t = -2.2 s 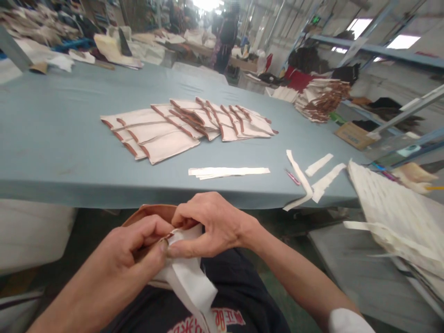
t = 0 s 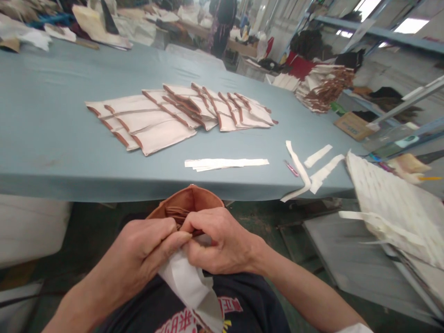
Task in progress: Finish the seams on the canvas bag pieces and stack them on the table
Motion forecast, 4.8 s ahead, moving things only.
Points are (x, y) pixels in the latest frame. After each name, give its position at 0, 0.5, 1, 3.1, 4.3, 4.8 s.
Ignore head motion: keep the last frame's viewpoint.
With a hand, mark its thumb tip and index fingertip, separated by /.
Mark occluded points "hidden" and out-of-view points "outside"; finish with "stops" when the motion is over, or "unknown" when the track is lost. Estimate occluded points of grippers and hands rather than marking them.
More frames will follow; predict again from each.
cream canvas bag piece with brown trim: (189, 248) (188, 256) (192, 253) hidden (197, 201) (18, 121)
left hand: (184, 230)/(164, 258) (182, 233)/(156, 259) (190, 237)/(164, 261) unknown

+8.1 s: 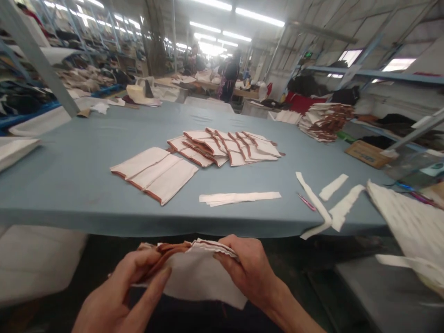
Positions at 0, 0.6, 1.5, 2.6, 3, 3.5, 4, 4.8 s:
cream canvas bag piece with brown trim: (191, 270) (203, 274) (191, 287) (184, 284) (182, 291) (184, 283) (201, 292) (183, 271)
right hand: (214, 255)/(214, 256) (211, 272)/(224, 277) (184, 291)/(197, 282) (186, 285)/(191, 281) (182, 280)/(191, 276) (193, 284)/(193, 278) (211, 271)/(206, 268) (182, 265)/(187, 268)

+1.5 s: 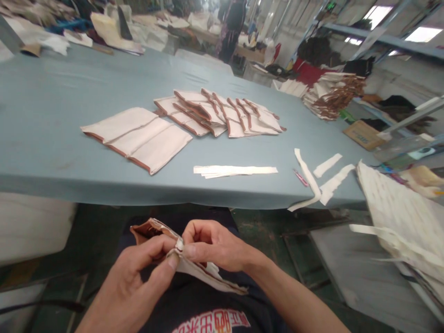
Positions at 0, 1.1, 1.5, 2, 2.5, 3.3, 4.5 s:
cream canvas bag piece with brown trim: (184, 256) (175, 251) (173, 258) (174, 250) (194, 257) (173, 239) (193, 227)
left hand: (176, 249)/(181, 265) (180, 243)/(178, 269) (177, 237)/(173, 264) (170, 235)/(175, 248) (192, 244)/(185, 261) (177, 220)/(172, 239) (192, 194)/(192, 189)
right hand: (176, 263)/(190, 251) (178, 254)/(184, 250) (174, 249)/(183, 245) (185, 253)/(186, 246) (205, 241)/(200, 238) (173, 235)/(179, 237) (204, 163)/(203, 168)

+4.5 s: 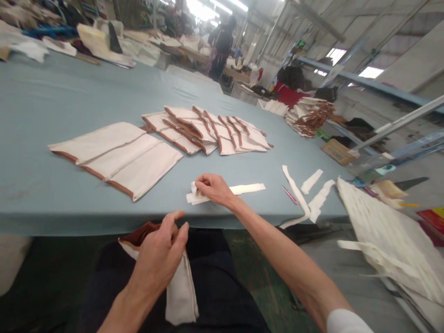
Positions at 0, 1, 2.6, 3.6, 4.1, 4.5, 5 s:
white fabric strip: (229, 191) (234, 190) (285, 187) (236, 265) (210, 221) (205, 175) (287, 198)
white fabric strip: hidden hidden hidden hidden (184, 223) (163, 184) (157, 190)
left hand: (183, 223)/(183, 215) (199, 216)/(194, 206) (193, 205)/(191, 192) (225, 274)/(225, 260) (177, 217)/(167, 232) (139, 181)/(134, 178) (140, 187)/(137, 190)
right hand: (196, 184)/(195, 190) (207, 179)/(206, 183) (303, 154)/(301, 157) (242, 226)/(241, 221) (250, 201)/(236, 205) (248, 143)/(253, 151) (302, 174)/(300, 175)

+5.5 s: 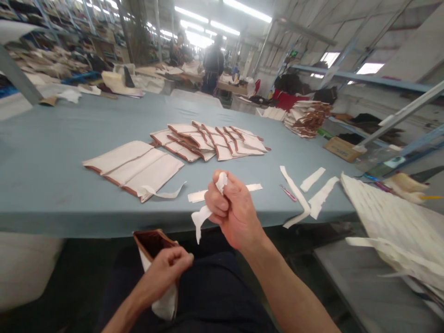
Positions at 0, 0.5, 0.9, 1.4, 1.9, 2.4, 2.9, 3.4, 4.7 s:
cream canvas bag piece with brown trim: (158, 270) (159, 292) (149, 276) (194, 261) (194, 247) (158, 251) (146, 283) (137, 314) (162, 264)
white fabric strip: (205, 211) (183, 258) (182, 273) (185, 281) (188, 250) (174, 253) (170, 256) (145, 300) (178, 253)
right hand: (214, 175)/(219, 188) (213, 213)/(219, 221) (226, 214)/(224, 221) (191, 298)/(178, 265) (187, 258)/(182, 272) (169, 255)/(160, 275) (171, 253)/(165, 269) (137, 299)/(143, 320) (172, 248)/(183, 260)

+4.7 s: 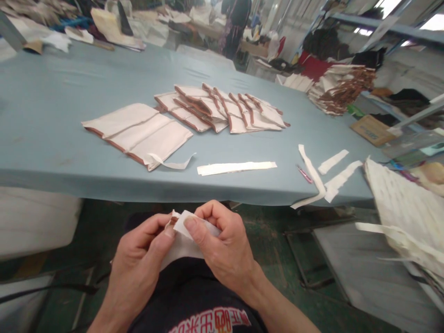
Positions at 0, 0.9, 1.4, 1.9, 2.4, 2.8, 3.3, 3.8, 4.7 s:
cream canvas bag piece with brown trim: (177, 245) (169, 249) (172, 246) (179, 252) (182, 256) (187, 268) (179, 296) (174, 288) (189, 289)
white fabric strip: (189, 225) (187, 226) (188, 227) (181, 230) (180, 237) (193, 253) (194, 288) (185, 281) (200, 287)
left hand: (175, 225)/(180, 227) (167, 224)/(172, 230) (174, 227)/(173, 234) (167, 232)/(175, 237) (165, 230)/(173, 243) (170, 232)/(174, 238) (168, 246)/(167, 257) (154, 238)/(166, 241) (168, 242)/(171, 258)
right hand: (183, 220)/(194, 232) (174, 221)/(186, 231) (174, 224)/(183, 229) (167, 229)/(188, 235) (171, 216)/(186, 233) (183, 219)/(186, 205) (163, 264)/(196, 242) (170, 247)/(182, 245) (196, 252)/(191, 257)

